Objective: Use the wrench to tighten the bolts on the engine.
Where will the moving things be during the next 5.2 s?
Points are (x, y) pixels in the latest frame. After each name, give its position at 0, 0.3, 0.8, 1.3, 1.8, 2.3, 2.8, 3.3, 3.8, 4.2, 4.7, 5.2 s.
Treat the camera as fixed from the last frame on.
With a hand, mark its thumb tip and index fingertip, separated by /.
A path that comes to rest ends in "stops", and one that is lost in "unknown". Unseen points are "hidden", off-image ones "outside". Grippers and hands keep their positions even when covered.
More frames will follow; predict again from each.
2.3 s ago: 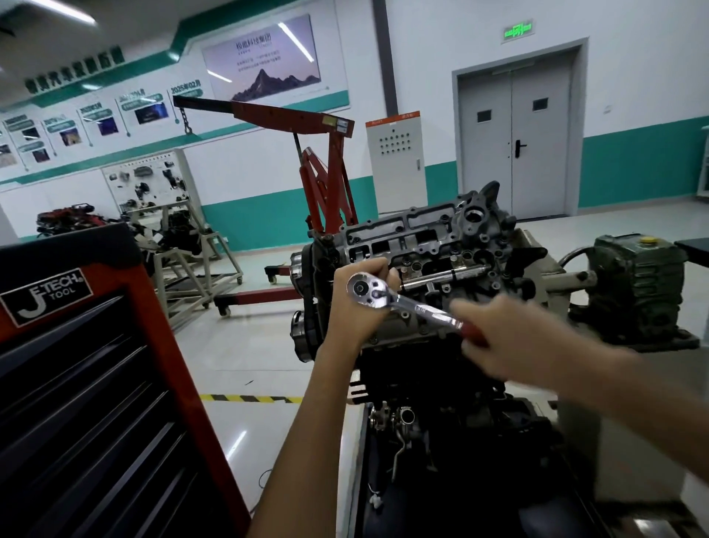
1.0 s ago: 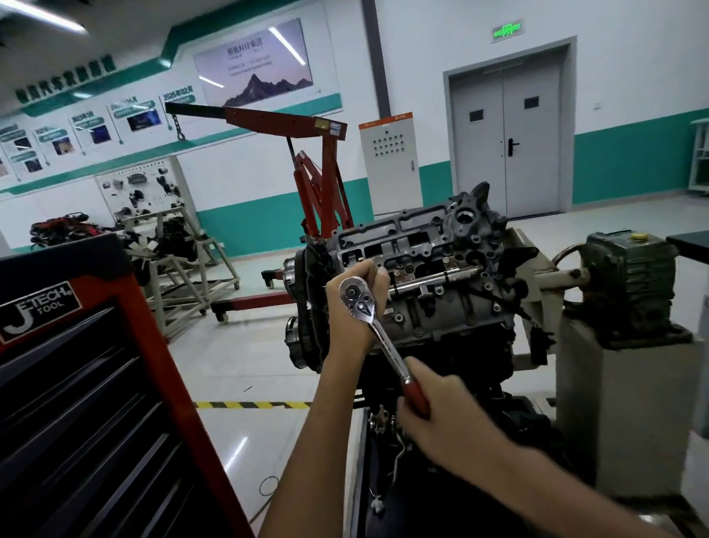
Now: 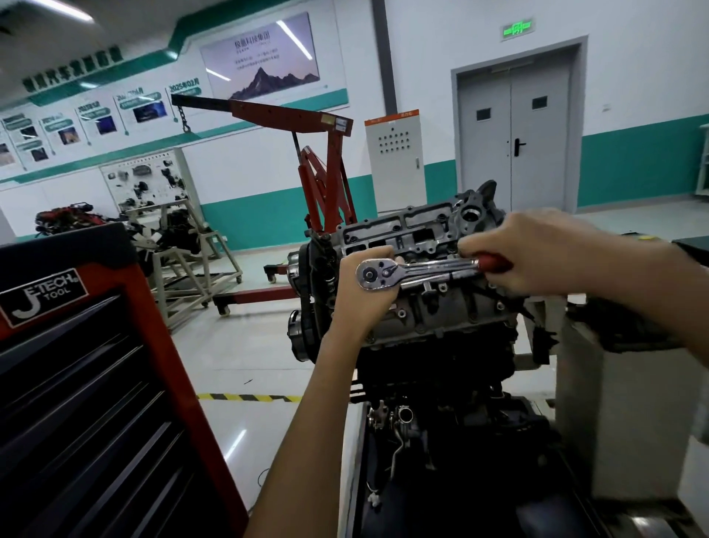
chrome ratchet wrench with red handle: (434, 268) (409, 337) (433, 272) (402, 338) (401, 338) (435, 290) (427, 306) (412, 345) (428, 310) (427, 297) (387, 347) (410, 320)
left hand: (399, 260)/(386, 280) (394, 259)/(381, 291) (397, 264)/(382, 291) (393, 264)/(390, 286) (396, 261)/(386, 287) (402, 269)/(389, 294) (400, 267)/(380, 295) (412, 259)/(400, 288) (397, 261)/(388, 294) (398, 263)/(380, 293) (389, 262)/(376, 294) (381, 263)/(369, 299)
right hand: (477, 271)/(472, 270) (418, 383)/(430, 378) (477, 273)/(468, 268) (417, 391)/(418, 386) (412, 394)/(423, 387) (486, 302)/(481, 298) (471, 344)/(468, 345) (410, 409)/(416, 410) (462, 338)/(467, 336) (470, 320)/(479, 321) (386, 403)/(401, 406) (446, 355)/(452, 352)

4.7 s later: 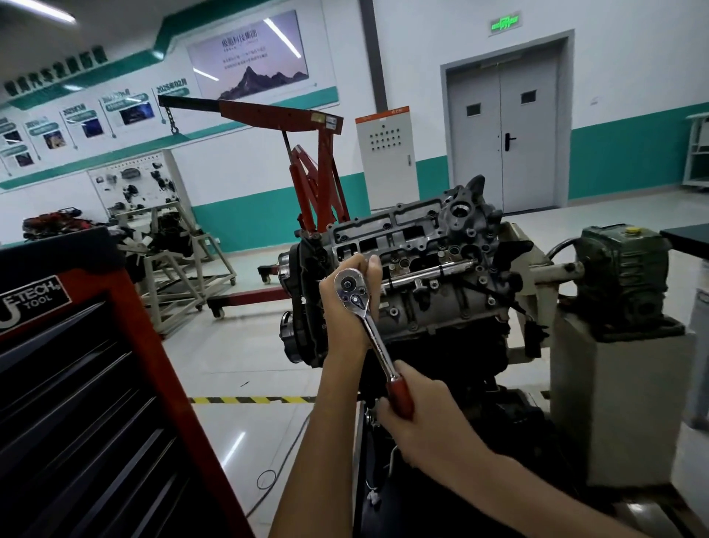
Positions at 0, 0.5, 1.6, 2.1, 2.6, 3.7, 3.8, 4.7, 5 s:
chrome ratchet wrench with red handle: (378, 345) (400, 317) (409, 297) (400, 341) (416, 314) (416, 298) (430, 270) (410, 310) (396, 332)
left hand: (378, 260)/(366, 292) (370, 261)/(359, 298) (381, 263)/(360, 294) (395, 259)/(382, 290) (386, 259)/(376, 290) (387, 266)/(371, 294) (395, 266)/(384, 282) (381, 258)/(372, 287) (384, 260)/(372, 288)
right hand: (378, 402)/(393, 404) (437, 351)/(443, 349) (452, 328)/(453, 331) (402, 397)/(421, 405) (448, 356)/(449, 352) (461, 323)/(458, 322) (474, 272)/(470, 259) (444, 342)/(449, 334) (413, 391)/(419, 384)

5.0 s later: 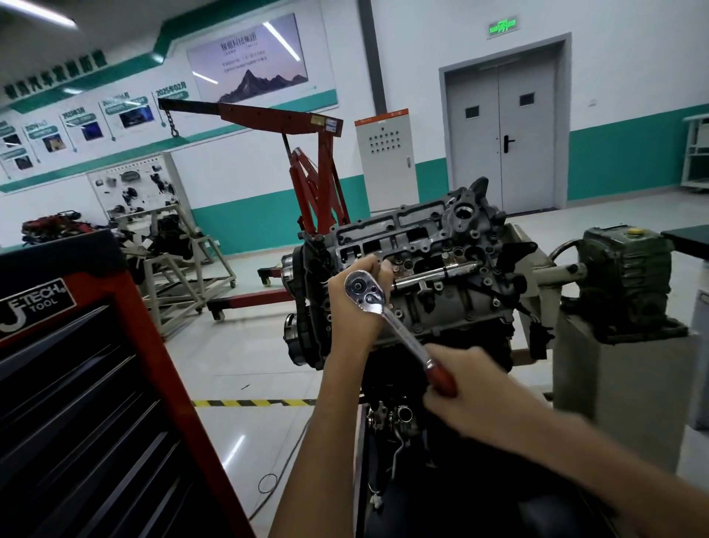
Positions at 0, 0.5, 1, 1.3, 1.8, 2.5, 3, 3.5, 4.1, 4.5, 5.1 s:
chrome ratchet wrench with red handle: (403, 334) (396, 341) (436, 279) (411, 341) (427, 307) (428, 300) (439, 274) (401, 343) (407, 339) (432, 277) (428, 316)
left hand: (390, 262)/(380, 290) (391, 257)/(381, 289) (399, 260)/(391, 288) (413, 256)/(402, 287) (394, 259)/(385, 291) (394, 263)/(385, 295) (403, 269)/(389, 292) (400, 260)/(387, 290) stops
right hand: (421, 393)/(427, 386) (402, 397)/(414, 392) (483, 283)/(483, 270) (406, 401)/(418, 401) (467, 335)/(469, 328) (474, 321)/(475, 312) (489, 281)/(485, 280) (405, 401)/(413, 402) (413, 395)/(420, 389) (480, 283)/(473, 277) (462, 363)/(456, 360)

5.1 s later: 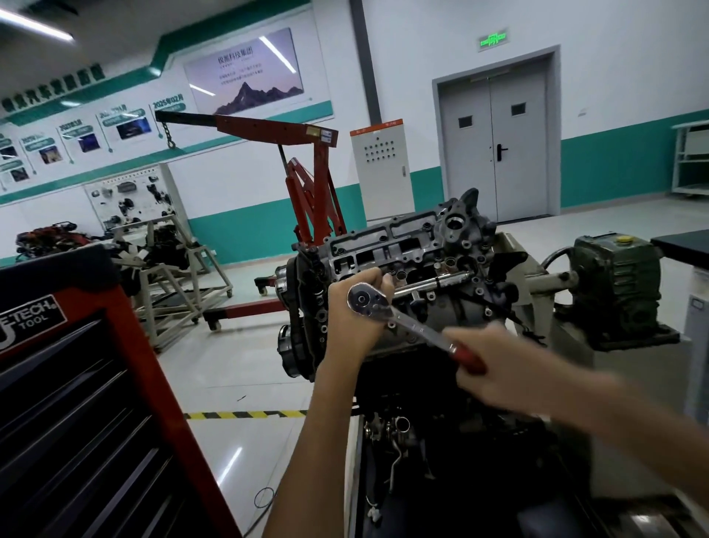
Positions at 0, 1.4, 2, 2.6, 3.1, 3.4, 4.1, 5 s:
chrome ratchet wrench with red handle: (419, 328) (408, 344) (393, 357) (398, 345) (422, 290) (389, 360) (388, 357) (415, 327)
right hand: (453, 375)/(447, 372) (428, 395)/(429, 396) (383, 418)/(393, 414) (418, 394)/(427, 381) (470, 295)/(462, 288) (389, 419)/(392, 414) (387, 420)/(392, 413) (454, 372)/(447, 370)

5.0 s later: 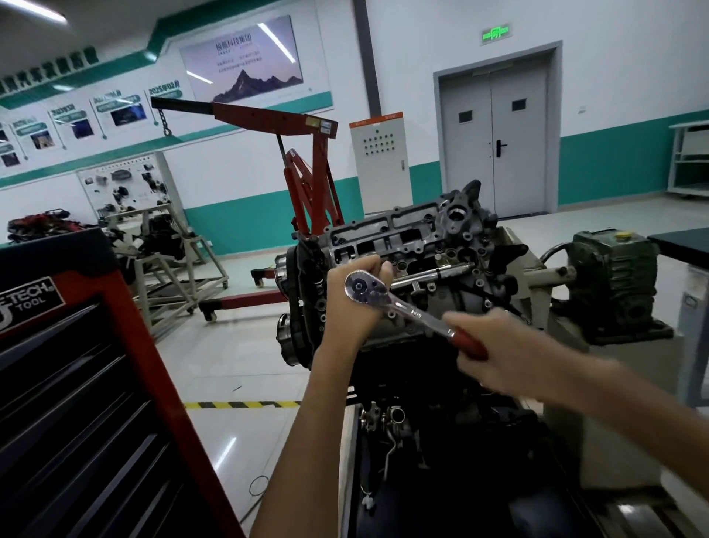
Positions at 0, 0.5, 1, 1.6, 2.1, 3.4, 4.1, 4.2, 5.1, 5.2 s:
chrome ratchet wrench with red handle: (418, 315) (392, 342) (434, 293) (437, 275) (406, 333) (401, 342) (401, 340) (397, 340) (437, 282) (441, 272)
left hand: (389, 262)/(376, 292) (390, 253)/(381, 285) (394, 258)/(386, 292) (400, 252)/(387, 284) (391, 261)/(380, 294) (403, 253)/(397, 285) (404, 252)/(394, 279) (395, 258)/(383, 287) (401, 258)/(390, 285) (404, 257)/(389, 287)
right hand: (455, 360)/(449, 358) (392, 403)/(403, 400) (481, 309)/(470, 299) (484, 287)/(480, 284) (426, 388)/(428, 382) (387, 411)/(386, 403) (393, 395)/(403, 392) (402, 391)/(415, 387) (482, 297)/(468, 290) (483, 266)/(475, 251)

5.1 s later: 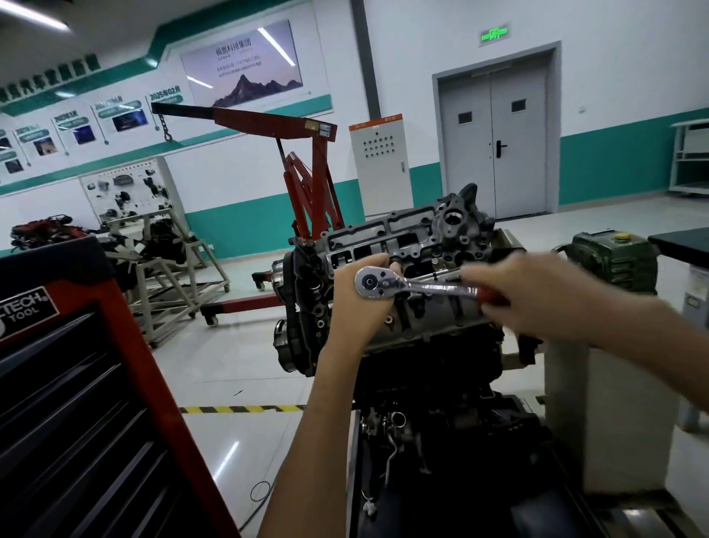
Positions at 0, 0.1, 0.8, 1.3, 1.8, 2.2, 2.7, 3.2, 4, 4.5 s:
chrome ratchet wrench with red handle: (431, 288) (436, 278) (437, 269) (418, 324) (400, 350) (432, 276) (415, 320) (388, 348) (400, 348) (416, 324)
left hand: (395, 264)/(383, 292) (398, 263)/(383, 294) (408, 269)/(396, 288) (394, 263)/(384, 296) (403, 264)/(393, 292) (393, 269)/(381, 295) (385, 270)/(375, 300) (389, 265)/(376, 294) (397, 266)/(388, 294) (387, 263)/(378, 293)
right hand: (477, 303)/(463, 296) (477, 272)/(469, 257) (482, 258)/(469, 242) (443, 372)/(436, 369) (389, 420)/(405, 418) (479, 276)/(478, 266) (451, 361)/(448, 354) (386, 406)/(395, 406) (402, 405)/(411, 404) (445, 365)/(452, 360)

